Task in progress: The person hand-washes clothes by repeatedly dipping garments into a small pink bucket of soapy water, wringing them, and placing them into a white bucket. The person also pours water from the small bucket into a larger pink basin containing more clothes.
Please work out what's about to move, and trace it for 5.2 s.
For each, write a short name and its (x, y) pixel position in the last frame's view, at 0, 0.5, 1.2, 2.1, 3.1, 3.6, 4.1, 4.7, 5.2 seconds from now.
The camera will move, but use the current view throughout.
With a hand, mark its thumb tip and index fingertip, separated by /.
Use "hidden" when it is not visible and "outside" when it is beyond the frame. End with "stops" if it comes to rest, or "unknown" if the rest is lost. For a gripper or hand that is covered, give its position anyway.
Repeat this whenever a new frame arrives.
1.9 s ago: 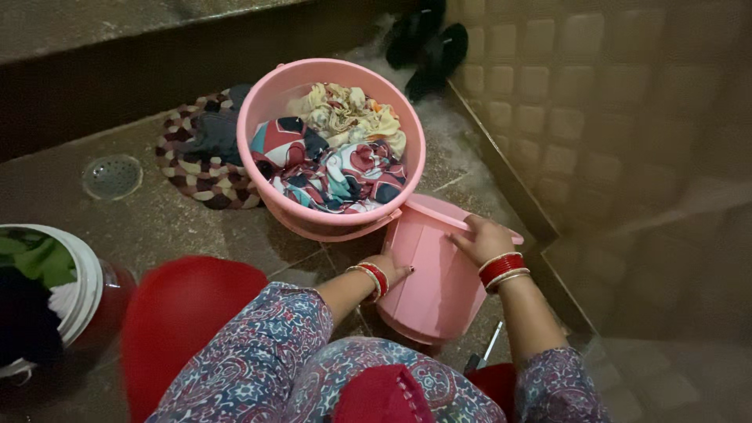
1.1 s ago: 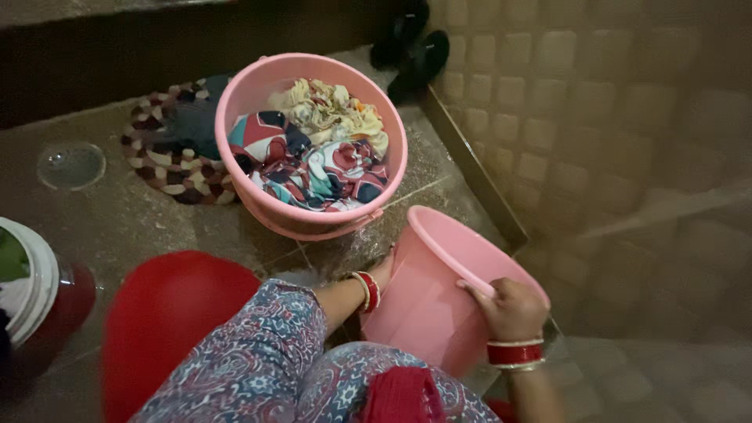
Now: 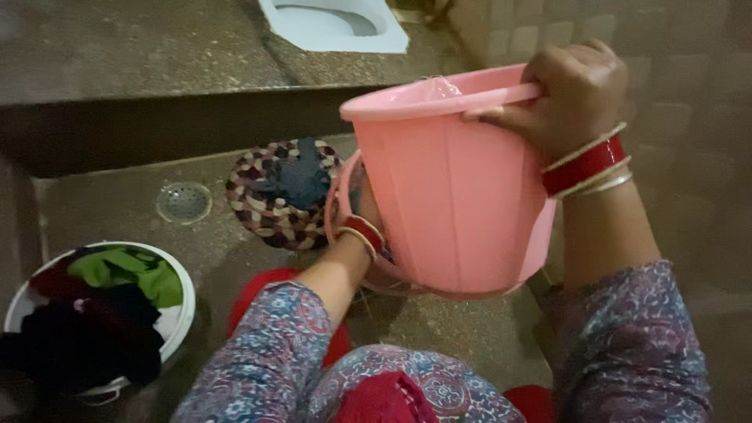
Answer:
small pink bucket: (452, 182) (452, 185) (449, 172) (439, 163) (437, 149) (455, 132) (485, 171) (517, 288) (481, 227)
left hand: (367, 158)/(414, 153) (374, 178)/(414, 168) (368, 182)/(406, 168) (366, 181)/(401, 170) (370, 181)/(405, 172) (392, 183)/(416, 181) (413, 177)/(434, 186) (442, 250)/(433, 229) (458, 214)/(468, 181)
right hand: (478, 117)/(531, 96) (444, 106)/(478, 72) (445, 102)/(474, 66) (417, 90)/(443, 47) unknown

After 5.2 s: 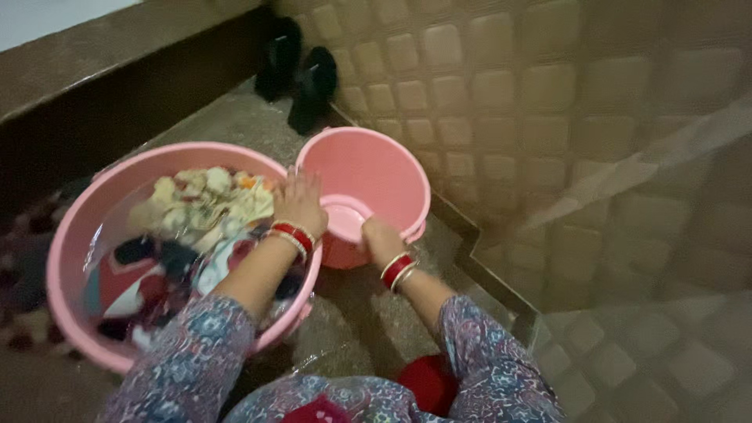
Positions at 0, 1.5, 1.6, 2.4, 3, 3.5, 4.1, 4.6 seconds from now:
small pink bucket: (362, 196) (334, 172) (334, 172) (340, 170) (380, 234) (358, 174) (340, 146) (337, 158)
left hand: (322, 209)/(316, 167) (305, 213)/(304, 196) (307, 212)/(304, 197) (311, 220)/(308, 188) (320, 220)/(311, 220) (335, 222)/(316, 173) (290, 299)/(281, 253) (227, 336)/(236, 274)
right hand: (364, 238)/(367, 237) outside outside (351, 196)/(357, 210) (337, 213)/(345, 193) (358, 183)/(376, 184) (352, 193)/(360, 190) (342, 209)/(340, 206)

